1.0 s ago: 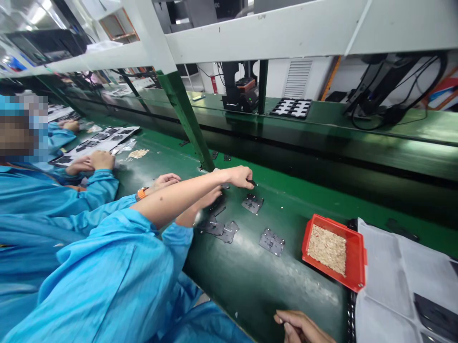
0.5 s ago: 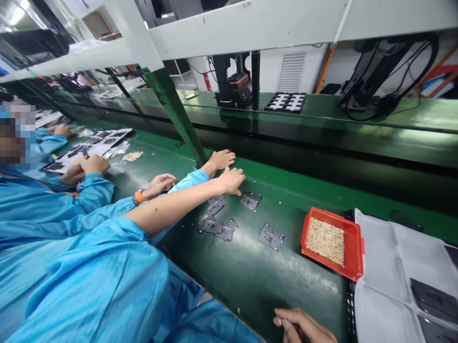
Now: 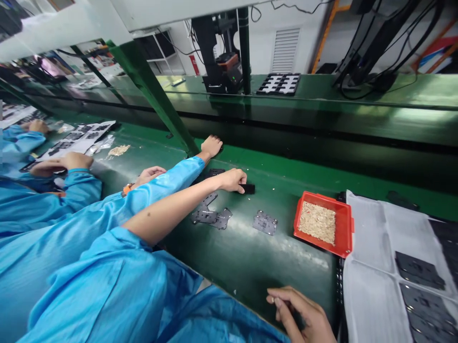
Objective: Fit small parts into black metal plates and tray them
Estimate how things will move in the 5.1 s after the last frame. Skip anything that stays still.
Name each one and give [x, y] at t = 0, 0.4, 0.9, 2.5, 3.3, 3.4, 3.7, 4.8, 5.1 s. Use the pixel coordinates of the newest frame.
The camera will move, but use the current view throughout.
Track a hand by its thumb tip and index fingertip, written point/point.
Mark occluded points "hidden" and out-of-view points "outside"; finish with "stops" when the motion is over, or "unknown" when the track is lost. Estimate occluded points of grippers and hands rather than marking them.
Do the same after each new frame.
black metal plate: [246, 189] [267, 232] [266, 229] [260, 222] stops
black metal plate: hidden hidden hidden [303, 156] [331, 242] [332, 239] [329, 242] [339, 244] [339, 245]
left hand: [243, 196]/[243, 191] [258, 235]/[263, 227] [265, 242]/[275, 219] [308, 165]/[309, 157] [341, 242]/[327, 244] [349, 246]/[330, 248] [344, 243]/[322, 249] [355, 244]/[332, 250] [355, 246]/[333, 251]
right hand: [276, 302]/[266, 299] [276, 273]/[269, 259] [268, 256]/[266, 238] [291, 262]/[275, 250] [350, 247]/[345, 241] [353, 251]/[354, 248] [356, 259]/[351, 249] [364, 262]/[359, 249] [364, 263]/[359, 249]

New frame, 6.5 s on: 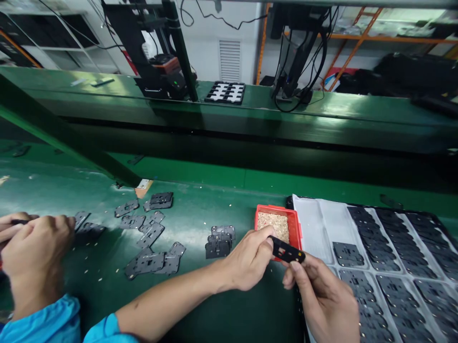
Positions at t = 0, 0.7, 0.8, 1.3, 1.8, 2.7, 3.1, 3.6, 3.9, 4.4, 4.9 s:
black metal plate: [287, 251] [287, 238] [286, 238] [295, 251] [299, 268] [290, 278] [288, 282] [276, 285] [266, 292] [259, 296] [214, 275]
left hand: [275, 239]/[269, 253] [278, 240]/[277, 244] [279, 234]/[277, 242] [288, 250]/[283, 261] [290, 265]/[281, 276] [278, 262]/[273, 279] [276, 268]/[273, 284] [265, 270]/[258, 286] [258, 281]/[251, 297] [245, 279]/[243, 302] [207, 276]/[213, 273]
right hand: [293, 266]/[288, 259] [297, 246]/[292, 256] [294, 245]/[287, 246] [309, 251]/[303, 240] [315, 260]/[306, 262] [303, 276]/[304, 280] [301, 278]/[302, 281] [287, 288]/[284, 280] [280, 286]/[278, 280] [271, 284]/[271, 287] [244, 293]/[244, 270]

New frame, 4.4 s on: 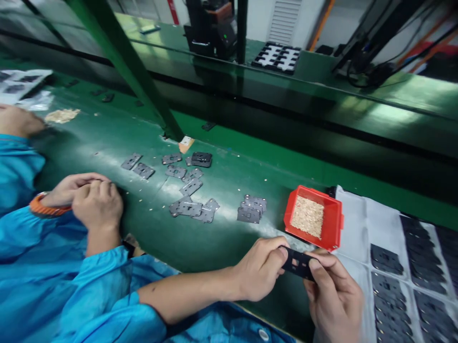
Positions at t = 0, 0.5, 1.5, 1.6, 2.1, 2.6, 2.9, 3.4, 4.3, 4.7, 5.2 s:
black metal plate: [298, 264] [248, 235] [253, 223] stops
black metal plate: [201, 158] [201, 158] [199, 153] [199, 147] [314, 247] [340, 240] [357, 249] [352, 256] [356, 263] [364, 267] [350, 233]
left hand: [286, 246]/[281, 264] [241, 234]/[246, 233] [196, 155]/[194, 153] [194, 149]/[192, 153] [310, 250]/[305, 258] [347, 253]/[327, 243] [348, 256]/[341, 256] [360, 258]/[340, 261] [379, 265]/[354, 269] [420, 274]/[357, 265] [345, 230]/[330, 234]
right hand: [309, 258]/[306, 260] [273, 258]/[274, 240] [274, 269]/[265, 259] [274, 271]/[265, 260] [323, 260]/[318, 247] [349, 251]/[338, 254] [363, 252]/[354, 246] [373, 271]/[378, 266] [379, 278]/[382, 270] [384, 281]/[386, 274] [379, 251]/[377, 244]

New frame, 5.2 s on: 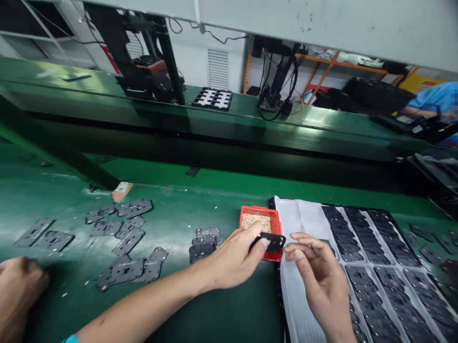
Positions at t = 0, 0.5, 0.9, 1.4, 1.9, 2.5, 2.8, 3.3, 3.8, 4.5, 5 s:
black metal plate: [270, 242] [267, 240] [271, 242] [275, 230] [280, 238] [283, 256] [283, 263] [277, 268] [274, 272] [262, 276] [254, 286]
left hand: [267, 240]/[257, 249] [254, 228]/[248, 242] [257, 233]/[252, 245] [268, 228]/[271, 232] [273, 233]/[272, 242] [273, 251]/[267, 265] [269, 257]/[266, 272] [264, 256]/[258, 273] [263, 256]/[258, 275] [251, 257]/[246, 277] [246, 283]/[246, 293]
right hand: [294, 249]/[292, 243] [275, 251]/[271, 245] [280, 251]/[275, 247] [283, 236]/[278, 234] [289, 239]/[283, 228] [294, 250]/[283, 253] [293, 255]/[287, 261] [288, 263]/[284, 260] [284, 269]/[282, 268] [274, 277]/[266, 271] [268, 273]/[265, 285]

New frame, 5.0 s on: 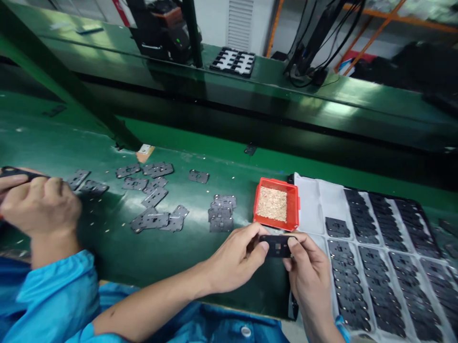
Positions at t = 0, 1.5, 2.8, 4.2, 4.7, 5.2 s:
black metal plate: [278, 246] [309, 212] [215, 227] hidden hidden hidden
black metal plate: [199, 176] [199, 176] [198, 172] [226, 218] stops
black metal plate: [250, 150] [250, 150] [250, 150] [250, 150] [306, 147] [329, 218]
left hand: [270, 243]/[269, 251] [301, 210]/[298, 211] [201, 181]/[200, 173] [255, 175]/[252, 177] [298, 158]/[294, 152] [302, 219]/[294, 227]
right hand: [291, 239]/[285, 248] [312, 225]/[316, 218] [250, 246]/[244, 239] [264, 253]/[253, 252] unknown

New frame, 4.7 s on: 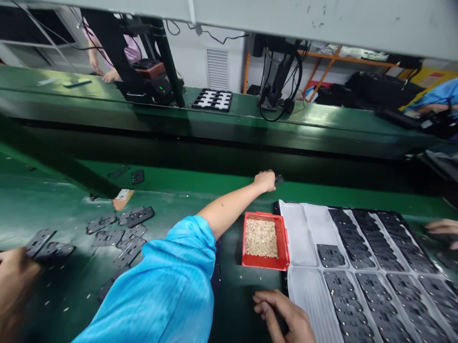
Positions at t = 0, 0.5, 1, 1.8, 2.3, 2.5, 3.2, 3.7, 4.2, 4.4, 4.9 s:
black metal plate: [278, 179] [287, 285] [281, 287] [282, 262] [285, 259] [280, 253] [273, 254] [272, 257] [275, 258] stops
left hand: [277, 185]/[273, 178] [280, 268]/[274, 279] [276, 274]/[268, 290] [283, 259]/[277, 282] [284, 254]/[282, 278] [278, 249]/[275, 267] [259, 240]/[254, 258] stops

